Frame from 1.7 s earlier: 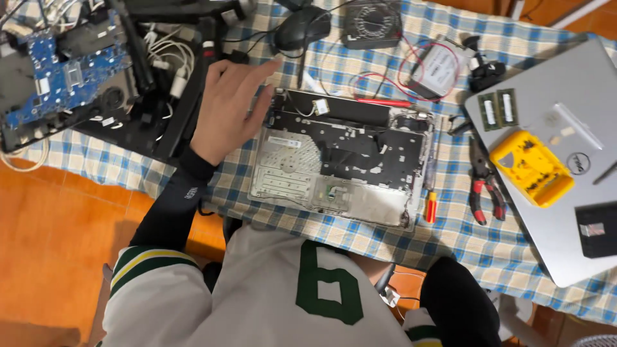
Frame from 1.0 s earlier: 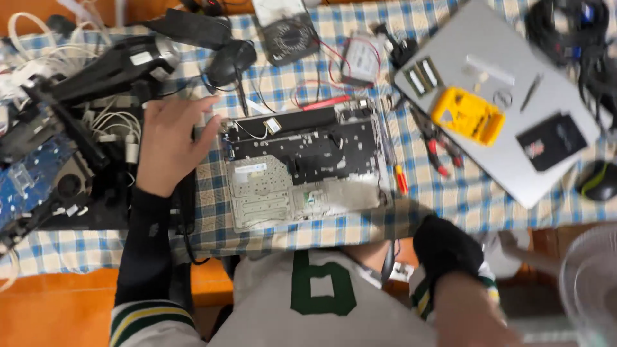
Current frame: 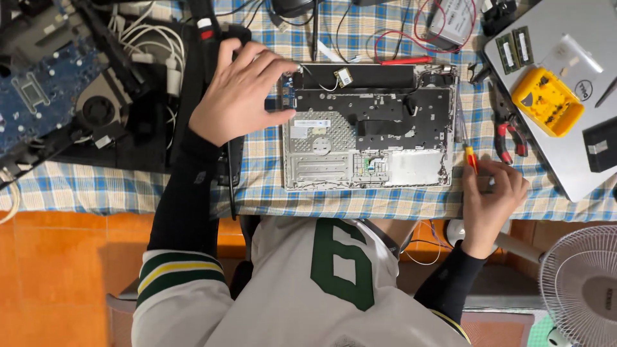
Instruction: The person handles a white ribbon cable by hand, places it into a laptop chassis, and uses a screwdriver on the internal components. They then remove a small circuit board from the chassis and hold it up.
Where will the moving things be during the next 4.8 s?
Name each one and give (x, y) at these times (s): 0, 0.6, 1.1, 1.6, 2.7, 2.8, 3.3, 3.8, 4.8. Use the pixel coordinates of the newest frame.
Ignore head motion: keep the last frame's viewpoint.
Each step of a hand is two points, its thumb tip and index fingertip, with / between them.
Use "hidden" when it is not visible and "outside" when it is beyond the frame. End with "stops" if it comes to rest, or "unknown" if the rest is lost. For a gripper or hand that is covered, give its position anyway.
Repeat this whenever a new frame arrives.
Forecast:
yellow and red screwdriver: (469, 154) (560, 88) (345, 38) (342, 34) (301, 38) (303, 37) (302, 42) (302, 48) (303, 59)
left hand: (292, 112)/(289, 66) (296, 117)/(291, 54) (299, 100)/(293, 51) (297, 102)/(293, 42) (298, 109)/(288, 52) (299, 112)/(287, 53) (296, 112)/(289, 57) (297, 113)/(291, 58) (300, 112)/(289, 62)
right hand: (466, 172)/(477, 168) (590, 107)/(575, 99) (353, 25)/(355, 13) (349, 26)/(352, 13) (283, 60)/(277, 20) (284, 45)/(282, 26) (295, 30)/(283, 24) (297, 40)/(293, 32) (297, 45)/(294, 41)

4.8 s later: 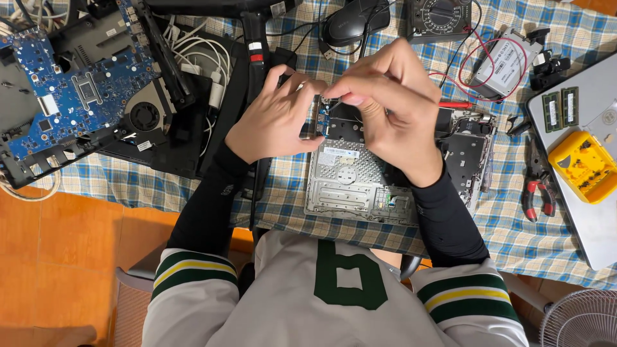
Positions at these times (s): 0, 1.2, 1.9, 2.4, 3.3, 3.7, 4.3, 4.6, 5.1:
yellow and red screwdriver: (337, 100) (359, 87) (355, 91) (380, 73) (361, 81) (364, 77) (362, 75) (354, 78) (353, 79)
right hand: (335, 92)/(332, 87) (359, 78)/(338, 90) (333, 94)/(326, 78) (381, 74)/(403, 36) (364, 76)/(368, 52) (361, 74)/(370, 44) (352, 84)/(349, 51) (347, 89)/(340, 58) (350, 77)/(344, 59)

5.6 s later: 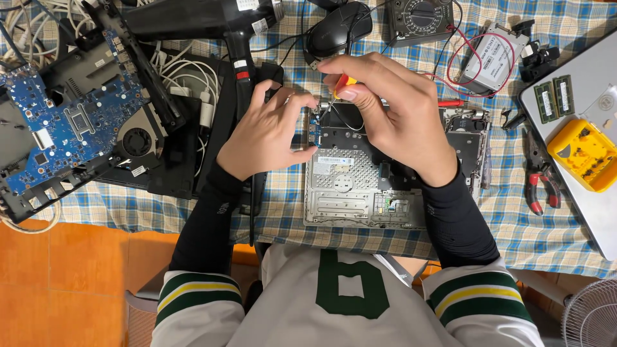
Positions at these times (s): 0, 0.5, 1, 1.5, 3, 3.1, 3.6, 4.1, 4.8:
yellow and red screwdriver: (342, 86) (343, 88) (332, 101) (321, 113) hidden (333, 105) (348, 117) (343, 87) hidden
left hand: (315, 150)/(311, 103) (315, 150)/(312, 104) (318, 149)/(312, 100) (316, 147)/(308, 101) (316, 146)/(310, 97) (315, 146)/(311, 98) (314, 145)/(313, 99) (314, 144)/(310, 88) (316, 143)/(313, 100)
right hand: (339, 84)/(331, 68) (334, 90)/(333, 73) (329, 122)/(319, 105) (351, 102)/(332, 108) (332, 114)/(319, 92) (341, 104)/(325, 84) (333, 111)/(313, 91) (328, 116)/(310, 97) (336, 107)/(319, 78)

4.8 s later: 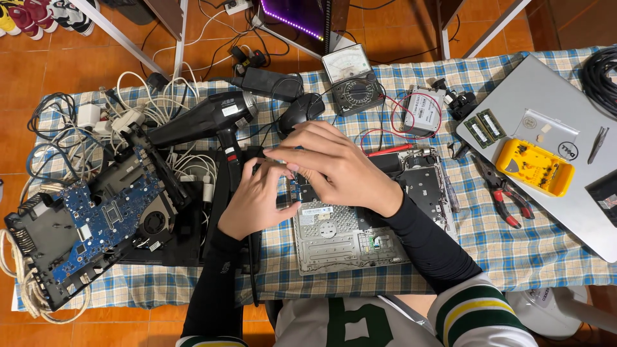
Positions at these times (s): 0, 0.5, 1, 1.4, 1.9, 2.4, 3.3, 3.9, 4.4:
yellow and red screwdriver: hidden hidden hidden (288, 157) (288, 158) (286, 162) stops
left hand: (299, 205)/(287, 172) (301, 206)/(289, 171) (304, 205)/(287, 173) (305, 205)/(284, 169) (302, 207)/(284, 171) (300, 208)/(282, 170) (295, 211)/(281, 182) stops
right hand: (288, 169)/(269, 153) (294, 171)/(270, 160) (288, 177)/(269, 165) (285, 182)/(271, 170) (288, 183)/(271, 170) (285, 183)/(272, 172) (281, 179)/(272, 162) (286, 168)/(276, 158) (284, 171)/(276, 159)

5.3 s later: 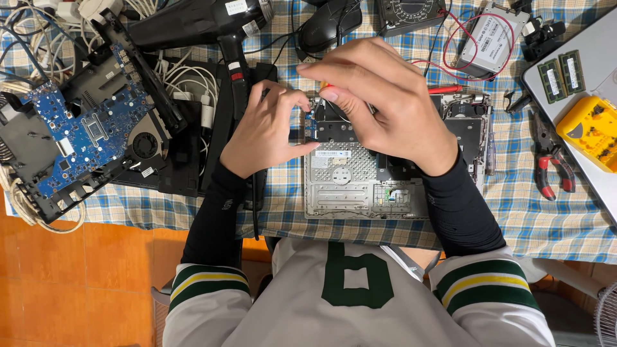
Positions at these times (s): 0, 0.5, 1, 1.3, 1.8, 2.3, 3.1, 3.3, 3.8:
yellow and red screwdriver: (325, 86) (447, 71) outside outside outside outside (528, 179) (512, 178) (505, 228)
small blue circuit board: (309, 127) (309, 127) (309, 127) (309, 127) (309, 127) (309, 127) (307, 112) (301, 117) (283, 132)
left hand: (317, 144)/(303, 103) (335, 154)/(323, 106) (326, 140)/(306, 110) (321, 141)/(299, 110) (318, 141)/(295, 107) (323, 145)/(307, 111) (316, 128)/(312, 105) (319, 125)/(315, 116) (278, 143)/(270, 139)
right hand: (319, 92)/(312, 71) (457, 86)/(448, 48) outside outside outside outside (520, 191)/(526, 197) (507, 187)/(515, 188) (511, 258)/(503, 245)

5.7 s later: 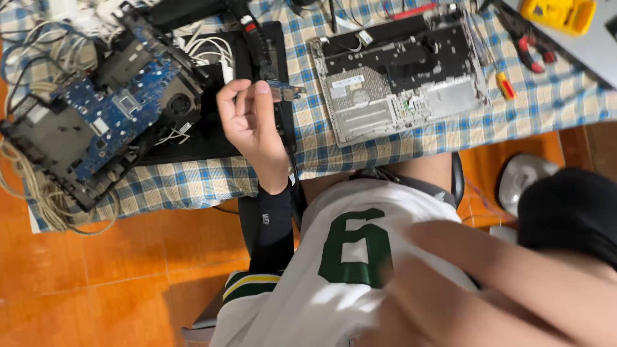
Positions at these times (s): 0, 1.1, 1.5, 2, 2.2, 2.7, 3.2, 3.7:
small blue circuit board: (285, 92) (313, 75) (319, 77) (313, 79) (316, 78) (309, 82) (310, 95) (316, 91)
left hand: (264, 89)/(252, 83) (294, 78)/(280, 73) (310, 83)/(305, 67) (306, 83)/(303, 71) (312, 87)/(307, 71) (311, 92)/(310, 65) (320, 101)/(307, 89) (312, 96)/(308, 73)
right hand: (409, 304)/(372, 269) (329, 86)/(331, 78) (334, 86)/(336, 74) (328, 89)/(332, 78) (331, 86)/(334, 79) (329, 92)/(322, 103) (327, 98)/(315, 106) (332, 95)/(320, 110)

